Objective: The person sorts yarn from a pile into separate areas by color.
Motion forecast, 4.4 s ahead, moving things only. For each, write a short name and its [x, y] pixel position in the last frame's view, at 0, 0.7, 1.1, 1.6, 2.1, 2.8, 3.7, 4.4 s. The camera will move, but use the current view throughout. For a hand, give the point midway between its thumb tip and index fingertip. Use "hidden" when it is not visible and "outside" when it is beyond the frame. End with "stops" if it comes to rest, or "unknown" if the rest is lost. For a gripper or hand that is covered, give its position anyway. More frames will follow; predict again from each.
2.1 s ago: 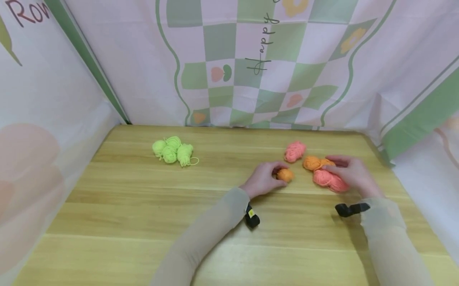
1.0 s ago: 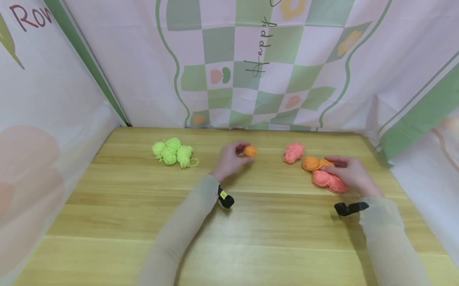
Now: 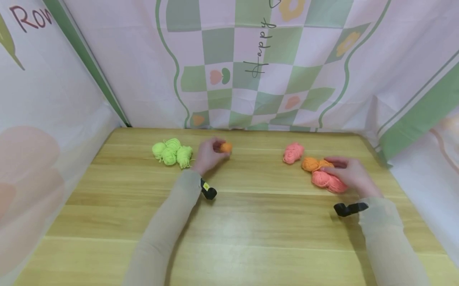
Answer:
orange yarn bunch: [317, 165] [317, 165] [318, 164] [322, 159] [322, 145] [306, 141] [280, 153] [259, 161]
right hand: [332, 163] [332, 163] [332, 163] [338, 155] [339, 142] [322, 137] [294, 149] [273, 157]

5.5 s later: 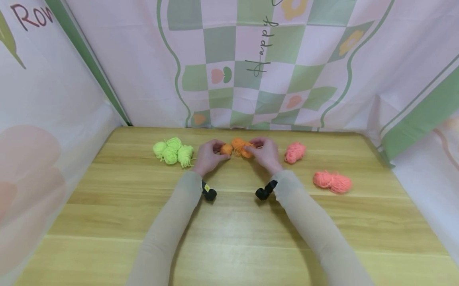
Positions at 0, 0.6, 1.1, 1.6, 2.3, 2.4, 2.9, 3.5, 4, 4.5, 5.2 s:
left hand: [238, 150] [237, 150] [237, 150] [238, 150] [238, 150] [238, 150] [238, 150] [237, 147] [241, 142] [262, 134] [290, 117]
right hand: [257, 144] [252, 146] [263, 148] [274, 155] [294, 161] [300, 161] [333, 160] [341, 178] stops

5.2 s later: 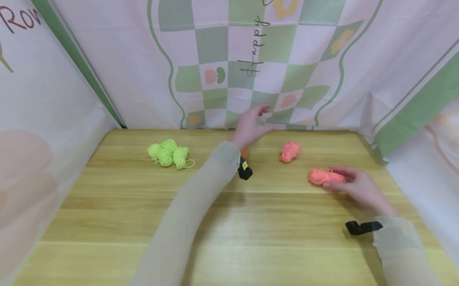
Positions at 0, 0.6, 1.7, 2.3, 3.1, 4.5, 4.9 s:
long pink yarn bunch: [327, 178] [327, 178] [328, 178] [330, 177] [339, 153] [337, 149] [334, 150]
left hand: [284, 116] [301, 144] [302, 160] [300, 159] stops
right hand: [338, 176] [339, 176] [340, 176] [339, 176] [351, 153] [348, 146] [346, 147]

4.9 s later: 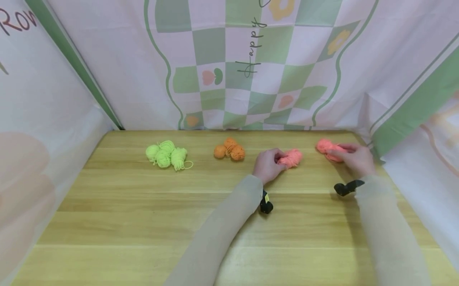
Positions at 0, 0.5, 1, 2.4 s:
small pink yarn skein: [290, 159] [293, 162] [293, 158] [312, 156]
left hand: [296, 161] [300, 163] [301, 160] [295, 150]

